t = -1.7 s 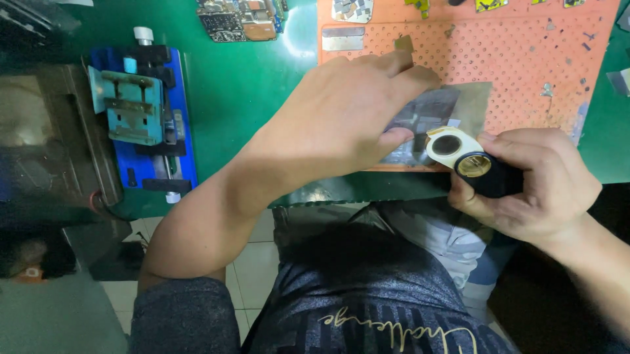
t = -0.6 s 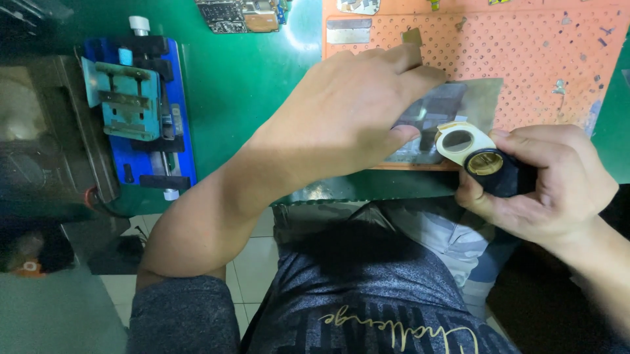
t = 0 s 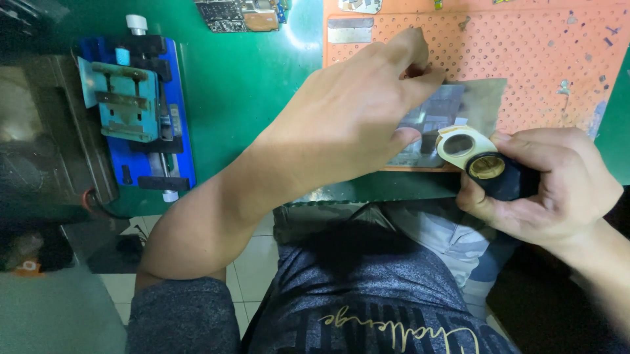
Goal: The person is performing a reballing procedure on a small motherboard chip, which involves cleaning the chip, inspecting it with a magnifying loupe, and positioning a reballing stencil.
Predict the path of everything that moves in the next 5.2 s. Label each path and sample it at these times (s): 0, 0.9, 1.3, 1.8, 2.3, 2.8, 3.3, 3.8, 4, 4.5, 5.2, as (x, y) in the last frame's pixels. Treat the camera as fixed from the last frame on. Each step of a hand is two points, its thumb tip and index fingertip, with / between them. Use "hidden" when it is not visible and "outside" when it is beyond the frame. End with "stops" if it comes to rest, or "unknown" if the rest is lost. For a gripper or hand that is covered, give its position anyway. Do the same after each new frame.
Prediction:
folding magnifying loupe: (485, 163) (484, 167) (483, 167) (449, 210) (534, 162) (538, 167) (552, 190) (556, 191) (555, 191) (556, 190) outside
silver metal reballing stencil: (430, 124) (432, 125) (432, 125) (432, 136) (491, 138) (495, 153) (512, 166) (513, 167) (513, 168) (512, 172) (460, 149)
small white piece of tape: hidden (461, 125) (461, 125) (473, 139) (524, 80) (529, 94) (547, 109) (553, 112) (553, 112) (553, 110) (524, 107)
left hand: (413, 133)/(426, 93) (409, 136)/(434, 94) (412, 136)/(432, 97) (424, 142)/(444, 105) (487, 146)/(518, 70) (486, 159)/(514, 102) (501, 180)/(521, 146) (503, 182)/(522, 150) (504, 181)/(522, 151) (504, 185)/(523, 150) (467, 140)/(475, 94)
right hand: (463, 173)/(505, 140) (461, 178)/(504, 142) (461, 178)/(506, 144) (454, 222)/(465, 191) (503, 182)/(567, 131) (505, 187)/(571, 135) (514, 216)/(575, 162) (511, 214)/(528, 163) (513, 212)/(526, 163) (506, 214)/(516, 162) outside

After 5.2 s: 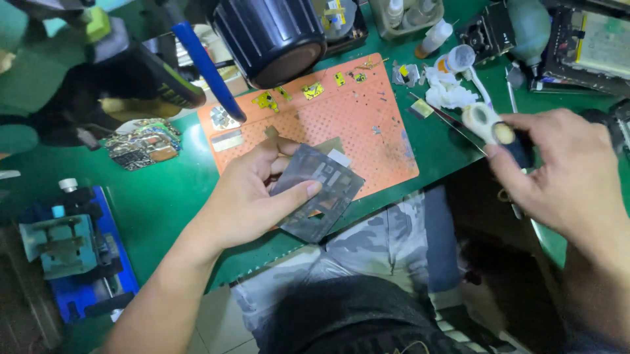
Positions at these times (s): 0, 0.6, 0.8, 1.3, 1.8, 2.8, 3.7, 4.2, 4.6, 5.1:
folding magnifying loupe: (497, 133) (525, 130) stops
silver metal reballing stencil: (317, 194) (316, 198) (313, 198) (349, 220) (328, 185) (322, 189) (324, 195) (318, 205) stops
small white piece of tape: (340, 157) (355, 181) (358, 177) (355, 188) (371, 163) (338, 185) (334, 174) (333, 180) (332, 183) (331, 185)
left hand: (314, 188)/(312, 159) (321, 193)/(315, 160) (320, 191)/(319, 162) (331, 232)/(339, 231) (344, 259)/(339, 216) (336, 191)/(335, 188) (328, 187)/(328, 181) (332, 189)/(339, 182) stops
right hand: (491, 155)/(505, 125) (380, 185)/(371, 151) (367, 173)/(362, 157) (378, 174)/(378, 156) (394, 153)/(394, 133) (350, 191)/(353, 181) (358, 174)/(366, 156) (346, 194)/(357, 191) (348, 189)/(364, 178) (349, 189)/(348, 176)

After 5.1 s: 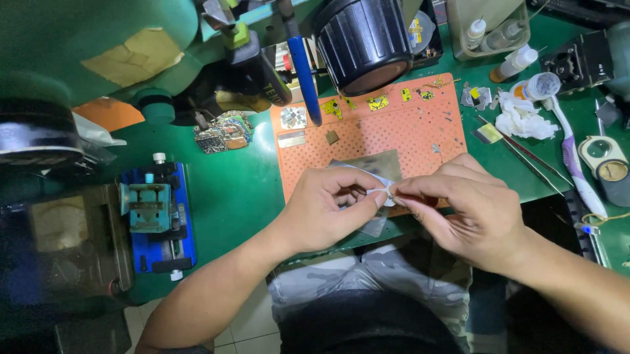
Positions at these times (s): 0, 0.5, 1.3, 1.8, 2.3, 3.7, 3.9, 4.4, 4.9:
small white piece of tape: (384, 194) (384, 196) (388, 198) (380, 171) (379, 169) (388, 187) (392, 193) (365, 157) (390, 182)
left hand: (384, 196)/(390, 195) (385, 201)/(389, 198) (387, 200)/(391, 194) (370, 177)/(372, 174) (367, 175)/(369, 175) (385, 192)/(388, 194) (384, 194)/(387, 195) (353, 163)/(354, 163) (376, 185)/(380, 184)
right hand: (402, 200)/(403, 188) (399, 204)/(400, 187) (407, 202)/(406, 179) (397, 169)/(394, 153) (421, 162)/(420, 134) (392, 197)/(395, 193) (398, 189)/(403, 194) (389, 181)/(393, 176) (401, 190)/(396, 181)

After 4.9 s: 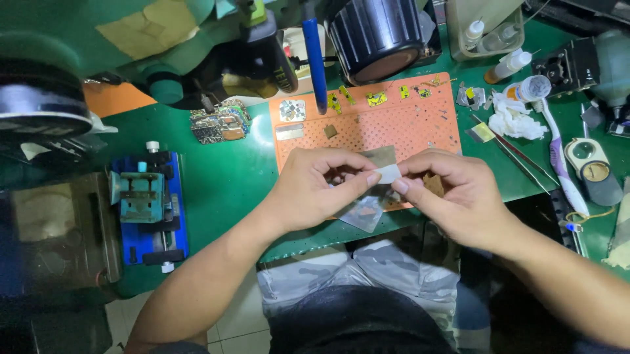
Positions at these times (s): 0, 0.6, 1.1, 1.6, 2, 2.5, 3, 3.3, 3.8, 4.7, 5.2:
silver metal reballing stencil: (360, 205) (368, 201) (383, 212) (364, 205) (357, 207) (329, 196) (328, 196) (325, 198) (330, 200) stops
small white piece of tape: (389, 174) (386, 168) (453, 177) hidden hidden hidden hidden hidden hidden hidden hidden
purple and white toothbrush: (559, 158) (559, 158) (559, 158) (556, 139) outside (573, 51) (370, 188) (378, 199) (381, 201) (371, 203) (554, 184)
left hand: (375, 177)/(378, 176) (375, 183)/(395, 171) (381, 194)/(397, 169) (348, 221)/(349, 167) (350, 229)/(357, 167) (310, 196)/(302, 173) (310, 196)/(303, 180) (309, 195)/(302, 182) (310, 197)/(302, 182) (310, 198)/(303, 185) (307, 199)/(298, 184)
right hand: (399, 183)/(394, 174) (392, 191)/(393, 171) (465, 182)/(466, 178) (563, 167)/(565, 173) (629, 175)/outside (565, 91)/(576, 78) (423, 247)/(394, 207) (433, 251)/(398, 206) (444, 256)/(391, 206) (428, 261)/(394, 215) (565, 238)/(570, 219)

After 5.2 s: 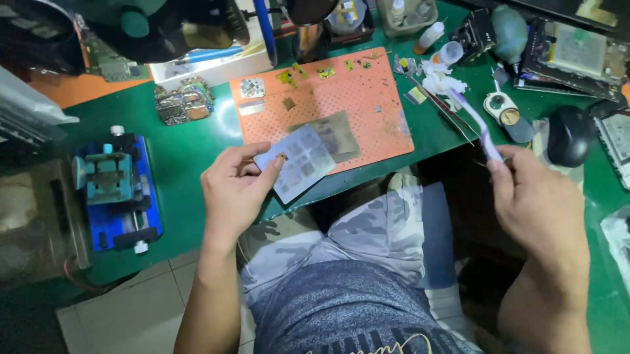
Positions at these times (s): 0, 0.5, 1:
purple and white toothbrush: (478, 125) (502, 109) hidden
right hand: (493, 166)/(496, 153) (513, 134)/(517, 129) (456, 89)/(457, 85)

